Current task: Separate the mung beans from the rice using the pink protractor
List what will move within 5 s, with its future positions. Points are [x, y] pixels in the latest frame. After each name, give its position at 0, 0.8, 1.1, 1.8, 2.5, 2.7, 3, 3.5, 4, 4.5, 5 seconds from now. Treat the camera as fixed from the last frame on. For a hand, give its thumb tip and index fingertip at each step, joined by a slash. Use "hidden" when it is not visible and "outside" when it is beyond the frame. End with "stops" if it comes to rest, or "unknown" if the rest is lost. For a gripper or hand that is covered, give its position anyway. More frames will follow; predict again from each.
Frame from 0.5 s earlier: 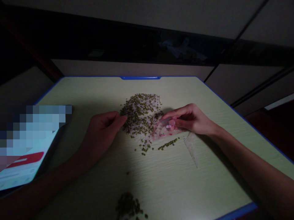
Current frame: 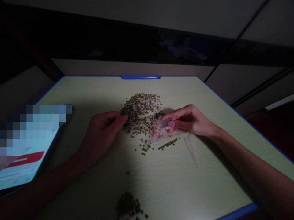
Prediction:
pink protractor: [165, 131] [166, 134] [165, 131] [165, 134] [162, 129] [161, 128] [160, 128] [166, 132] [165, 135] [162, 132] [159, 134]
right hand: [168, 126]/[159, 122] [169, 128]/[159, 125] [168, 126]/[158, 123] [169, 129]/[157, 126] [167, 125]/[157, 120] [165, 124]/[156, 120] [165, 124]/[155, 121] [169, 126]/[158, 123] [168, 129]/[157, 127] [166, 128]/[156, 124] [164, 129]/[153, 124]

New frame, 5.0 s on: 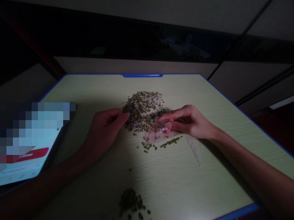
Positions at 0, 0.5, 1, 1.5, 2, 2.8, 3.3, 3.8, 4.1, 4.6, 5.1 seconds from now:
pink protractor: [161, 132] [162, 131] [162, 134] [164, 137] [161, 136] [156, 136] [153, 145] [157, 134] [159, 131] [156, 133] [157, 135]
small batch of mung beans: [170, 142] [170, 142] [170, 142] [170, 142] [170, 142] [165, 146] [158, 152] stops
right hand: [166, 127]/[155, 122] [167, 126]/[155, 122] [167, 127]/[156, 125] [168, 129]/[157, 127] [165, 130]/[154, 126] [161, 131]/[150, 127] [159, 138]/[147, 136] [164, 130]/[152, 126] [166, 128]/[153, 124] [162, 128]/[149, 124] [163, 130]/[152, 126]

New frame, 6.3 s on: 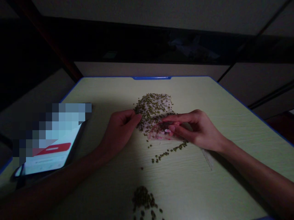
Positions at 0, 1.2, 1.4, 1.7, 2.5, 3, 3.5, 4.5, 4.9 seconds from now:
pink protractor: [164, 131] [184, 114] [210, 125] [217, 142] [207, 142] [202, 141] [196, 141] [184, 137] [183, 138]
right hand: [170, 128]/[160, 123] [190, 111]/[185, 99] [217, 115]/[215, 98] [229, 148]/[229, 131] [215, 150]/[214, 135] [212, 150]/[210, 135] [210, 150]/[205, 135] [198, 139]/[189, 128] [195, 140]/[187, 129]

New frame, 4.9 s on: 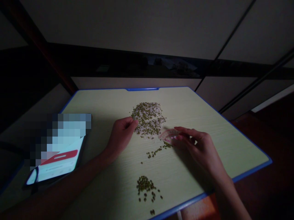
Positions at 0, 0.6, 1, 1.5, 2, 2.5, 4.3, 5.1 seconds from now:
pink protractor: [171, 136] [166, 141] [159, 144] [149, 153] [145, 167] [147, 168] [152, 165] [139, 186]
small batch of mung beans: [159, 149] [159, 151] [158, 154] [151, 164] [149, 178] [152, 184] hidden hidden
small pile of mung beans: [146, 185] [146, 185] [146, 185] [146, 185] [146, 185] [146, 185] [146, 185] [146, 196]
left hand: [138, 122]/[130, 132] [137, 122]/[130, 132] [137, 121]/[130, 132] [137, 121]/[130, 132] [138, 121]/[130, 132] [138, 122]/[130, 132] outside unknown
right hand: [179, 136]/[174, 129] [175, 140]/[168, 136] [169, 143]/[161, 137] [157, 150]/[146, 145] [153, 161]/[138, 159] [157, 165]/[144, 161] [164, 169]/[158, 158] [146, 180]/[134, 174]

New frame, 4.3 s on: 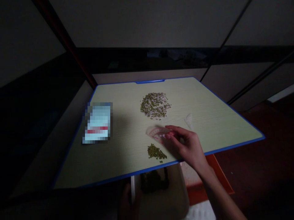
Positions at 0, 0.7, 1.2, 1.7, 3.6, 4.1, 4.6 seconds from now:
pink protractor: [158, 134] [150, 145] [149, 161] [164, 142] [161, 156] [164, 153] [174, 130]
white plastic container: [159, 193] [160, 195] [160, 197] [161, 197] hidden [170, 177] [170, 177]
small pile of mung beans: [156, 153] [155, 156] [153, 169] hidden hidden hidden hidden
right hand: [167, 136]/[163, 130] [155, 141]/[146, 139] [152, 155]/[142, 155] [168, 141]/[162, 135] [167, 152]/[158, 148] [170, 150]/[162, 145] [181, 129]/[176, 125]

